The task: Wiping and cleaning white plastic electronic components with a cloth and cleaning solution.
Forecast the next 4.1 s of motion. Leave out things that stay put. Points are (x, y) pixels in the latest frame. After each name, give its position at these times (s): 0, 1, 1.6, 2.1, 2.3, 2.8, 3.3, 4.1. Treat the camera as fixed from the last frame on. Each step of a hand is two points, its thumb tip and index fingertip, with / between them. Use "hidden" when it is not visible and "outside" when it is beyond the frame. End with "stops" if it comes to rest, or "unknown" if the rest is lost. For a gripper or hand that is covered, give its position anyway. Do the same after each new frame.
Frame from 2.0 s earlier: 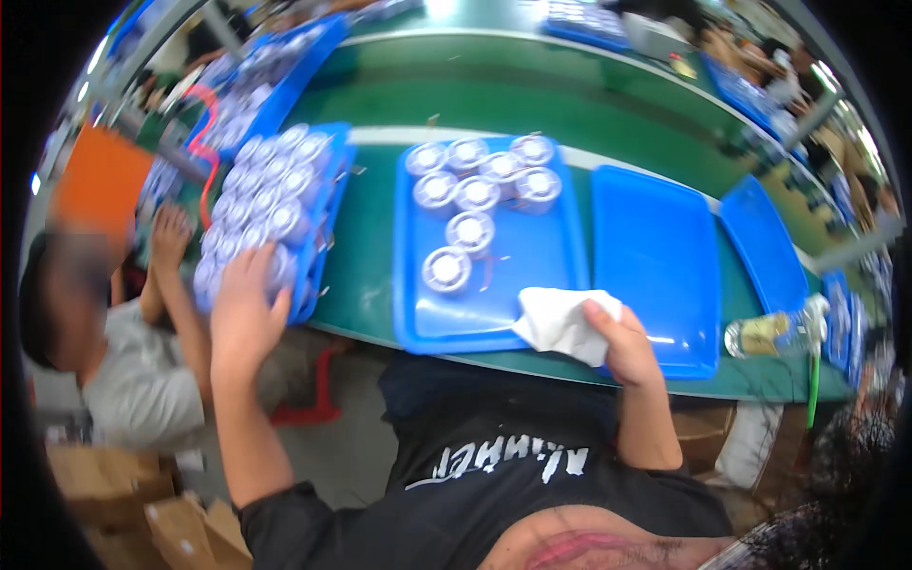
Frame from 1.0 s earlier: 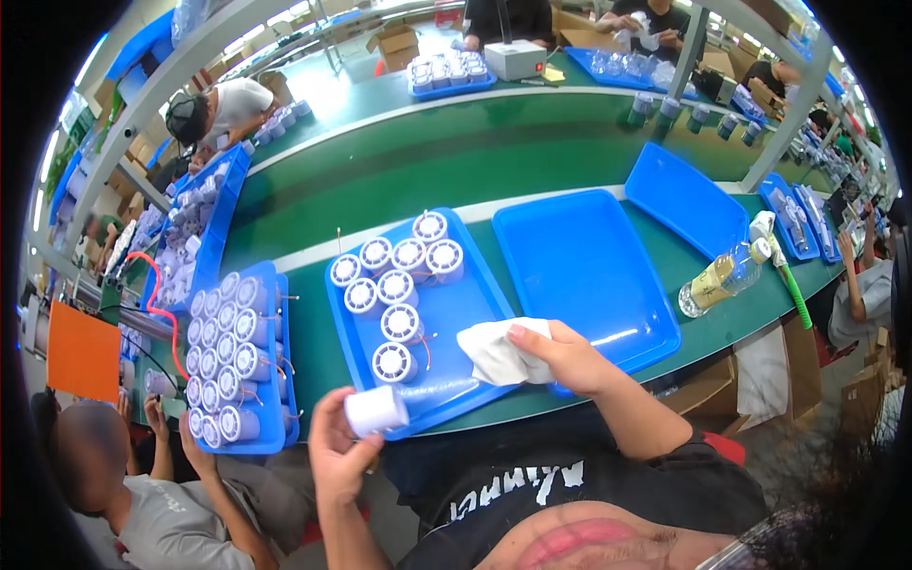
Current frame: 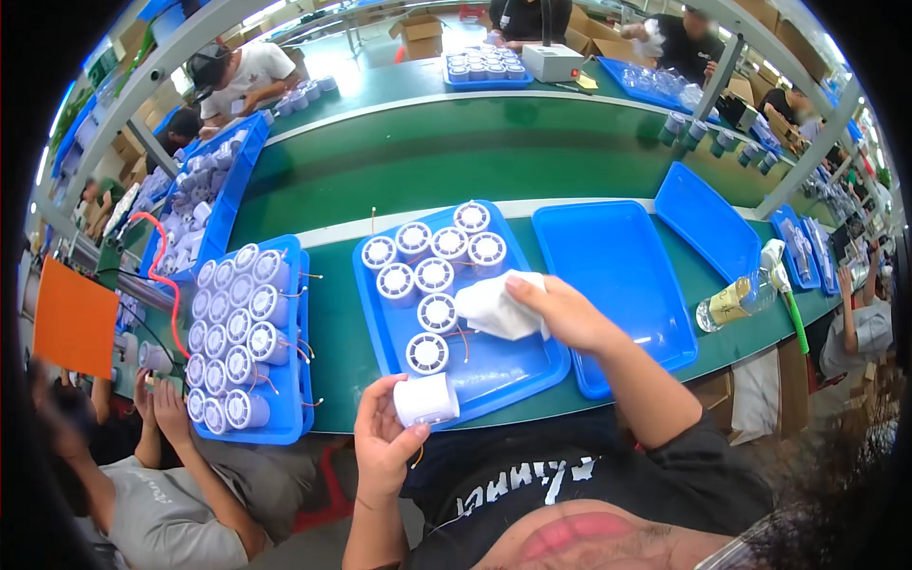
white wiping cloth: (499, 305) (559, 479) (590, 342) (556, 384) (557, 384) (571, 373) (570, 368) (577, 359)
white cylindrical component with wire: (426, 400) (551, 446) (527, 380) (524, 390) (522, 392) (540, 383) (539, 382) (530, 385)
left hand: (428, 424)/(400, 375) (519, 464)/(537, 417) (527, 415)/(491, 351) (515, 419)/(490, 363) (502, 413)/(502, 366) (512, 417)/(524, 372) (533, 420)/(506, 354) (520, 418)/(495, 362)
right hand: (508, 280)/(490, 299) (523, 395)/(507, 437) (608, 331)/(573, 337) (555, 377)/(550, 388) (555, 353)/(545, 377) (568, 341)/(552, 366) (566, 383)/(568, 383) (590, 350)/(573, 353)

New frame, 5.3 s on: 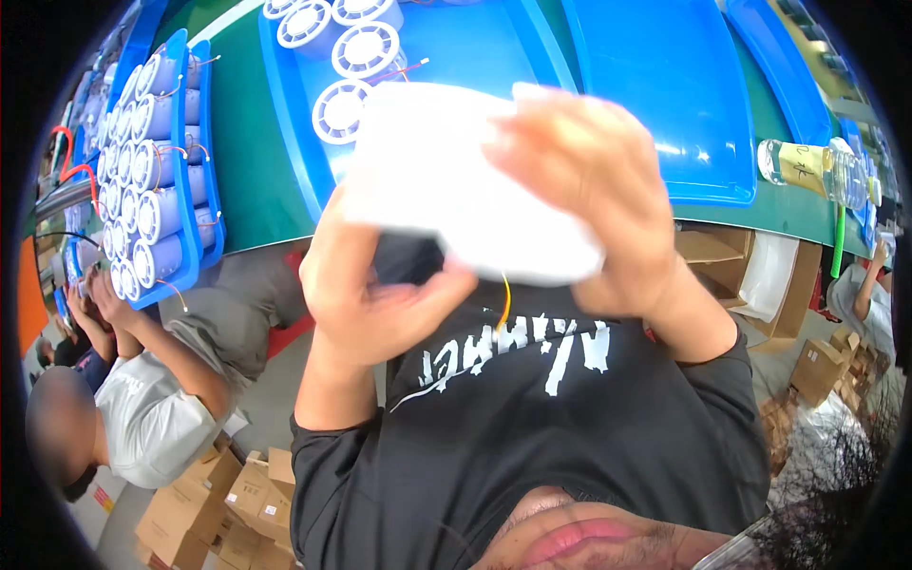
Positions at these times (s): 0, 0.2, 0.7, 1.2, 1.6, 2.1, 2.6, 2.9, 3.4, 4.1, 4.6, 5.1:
white wiping cloth: (456, 178) (594, 138) (603, 147) (622, 143) (437, 151) (605, 180) (611, 111) (469, 131) (608, 163) (518, 172) (521, 188) (517, 185)
white cylindrical component with wire: (501, 188) (500, 192) (486, 172) (454, 100) (471, 126) (498, 168) (434, 116) stops
left hand: (457, 230)/(426, 154) (449, 232)/(428, 159) (441, 215)/(416, 139) (461, 133)/(454, 60) (464, 221)/(417, 113) (475, 222)/(406, 106) (461, 206)/(410, 73) (282, 198)/(399, 72) (288, 191)/(423, 87) (275, 193)/(378, 85) (477, 198)/(469, 145) (435, 170)/(449, 121)
right hand: (564, 195)/(539, 123) (644, 113)/(579, 100) (651, 123)/(595, 102) (676, 134)/(636, 104) (540, 210)/(521, 125) (656, 151)/(592, 131) (685, 98)/(622, 73) (523, 202)/(498, 140) (700, 139)/(611, 121) (591, 219)/(551, 151) (599, 164)/(521, 130) (610, 156)/(578, 131)

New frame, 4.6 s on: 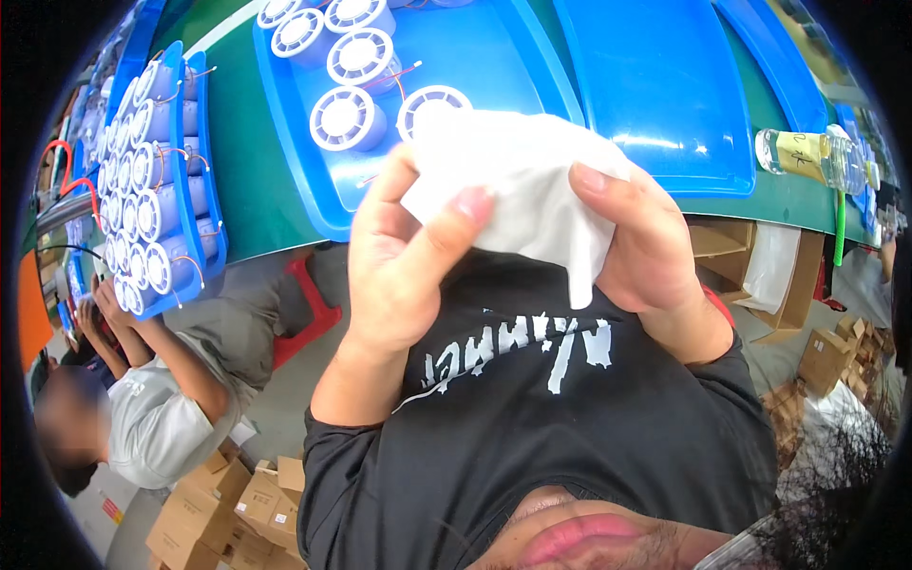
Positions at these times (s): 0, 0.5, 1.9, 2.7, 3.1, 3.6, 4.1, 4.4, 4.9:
white wiping cloth: (520, 185) (516, 183) (523, 219) (542, 214) (506, 209) (479, 234) (480, 260) (478, 249) (417, 210)
white cylindrical component with wire: (170, 265) (170, 265) (170, 265) (170, 265) (170, 265) (170, 265) (168, 258) (170, 261) (376, 203)
left hand: (477, 197)/(467, 145) (434, 170)/(447, 122) (540, 248)/(550, 212) (417, 400)/(441, 343) (458, 558)/(421, 518) (442, 498)/(401, 493) (180, 232)/(141, 237) (180, 271)/(145, 243) (390, 235)/(341, 147)
right hand: (596, 158)/(518, 129) (607, 151)/(575, 128) (581, 163)/(573, 121) (597, 176)/(529, 169) (547, 202)/(507, 191) (512, 194)/(468, 188) (502, 221)/(465, 236) (507, 201)/(469, 219) (474, 202)/(426, 133)

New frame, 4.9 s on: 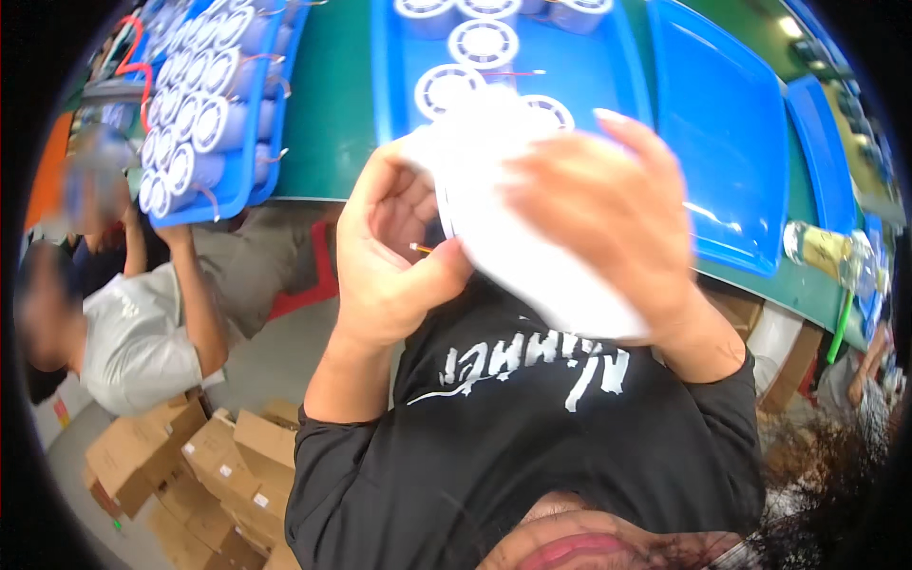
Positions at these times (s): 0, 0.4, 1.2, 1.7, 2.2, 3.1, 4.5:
white wiping cloth: (506, 221) (534, 206) (675, 206) (631, 211) (626, 209) (651, 216) (553, 192)
white cylindrical component with wire: (459, 199) (517, 234) (538, 196) (569, 172) (571, 187) (598, 187) (500, 176)
left hand: (468, 234)/(440, 135) (527, 261)/(502, 148) (514, 253)/(481, 126) (551, 223)/(521, 110) (511, 212)/(536, 115) (565, 240)/(550, 108) (502, 214)/(460, 108)
right hand: (558, 230)/(537, 155) (529, 246)/(551, 152) (724, 178)/(670, 163) (648, 211)/(610, 194) (640, 192)/(607, 202) (661, 215)/(635, 213) (578, 236)/(578, 206)

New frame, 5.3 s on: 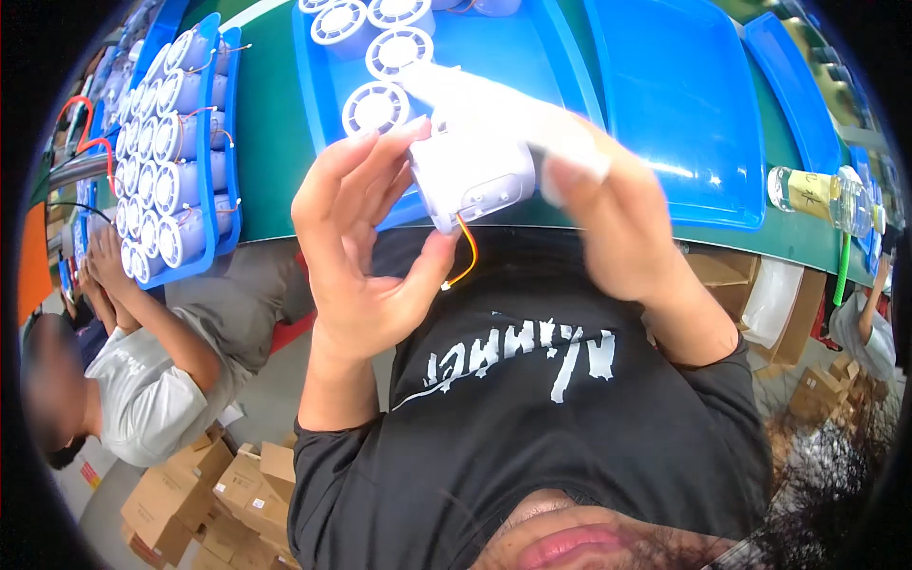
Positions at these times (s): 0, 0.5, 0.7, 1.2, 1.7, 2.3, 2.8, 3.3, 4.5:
white wiping cloth: (513, 114) (547, 175) (512, 178) (502, 127) (530, 153) (491, 124) (472, 153) (455, 217) (657, 70)
white cylindrical component with wire: (472, 174) (431, 185) (413, 196) (396, 150) (408, 66) (427, 56) stops
white cylindrical component with wire: (378, 111) (378, 111) (378, 111) (378, 111) (366, 34) (360, 59) stops
left hand: (445, 230)/(357, 134) (409, 233)/(326, 161) (398, 246)/(327, 167) (402, 178)/(397, 127) (424, 95)/(391, 55) (391, 129)/(372, 100) (187, 243)/(158, 240) (149, 277)/(124, 266) (375, 80)/(361, 43)
right hand: (557, 168)/(521, 122) (575, 166)/(526, 165) (533, 170)/(495, 166) (542, 131)/(508, 123) (582, 150)/(537, 136) (522, 112)/(488, 111) (522, 109)/(474, 115) (490, 181)/(450, 202) (687, 59)/(649, 68)

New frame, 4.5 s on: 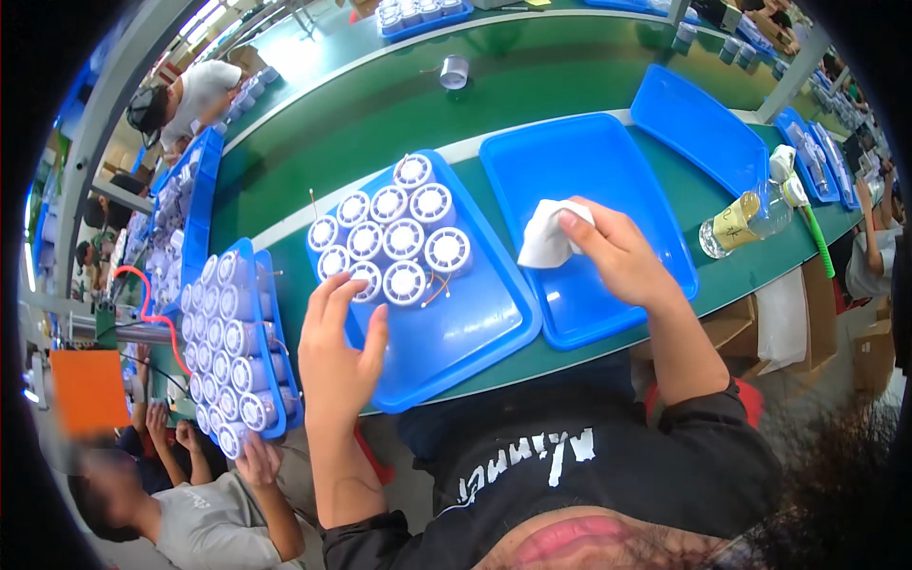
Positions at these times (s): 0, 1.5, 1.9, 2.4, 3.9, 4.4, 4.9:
white wiping cloth: (551, 232) (606, 226) (612, 145) (620, 140) (488, 442) (488, 420) (504, 317)
white cylindrical component with wire: (453, 73) hidden (529, 416) (522, 385) hidden (391, 363) (441, 373)
left hand: (377, 310)/(361, 286) (573, 127)/(544, 66) (538, 426)/(519, 388) (524, 369)/(531, 364) (353, 355)/(325, 335) (382, 394)/(365, 340) (445, 406)/(405, 352)
right hand: (565, 212)/(549, 230) (613, 215)/(596, 217) (633, 120)/(613, 114) (639, 115)/(610, 106) (492, 402)/(474, 415) (501, 376)/(474, 390) (523, 345)/(491, 312)

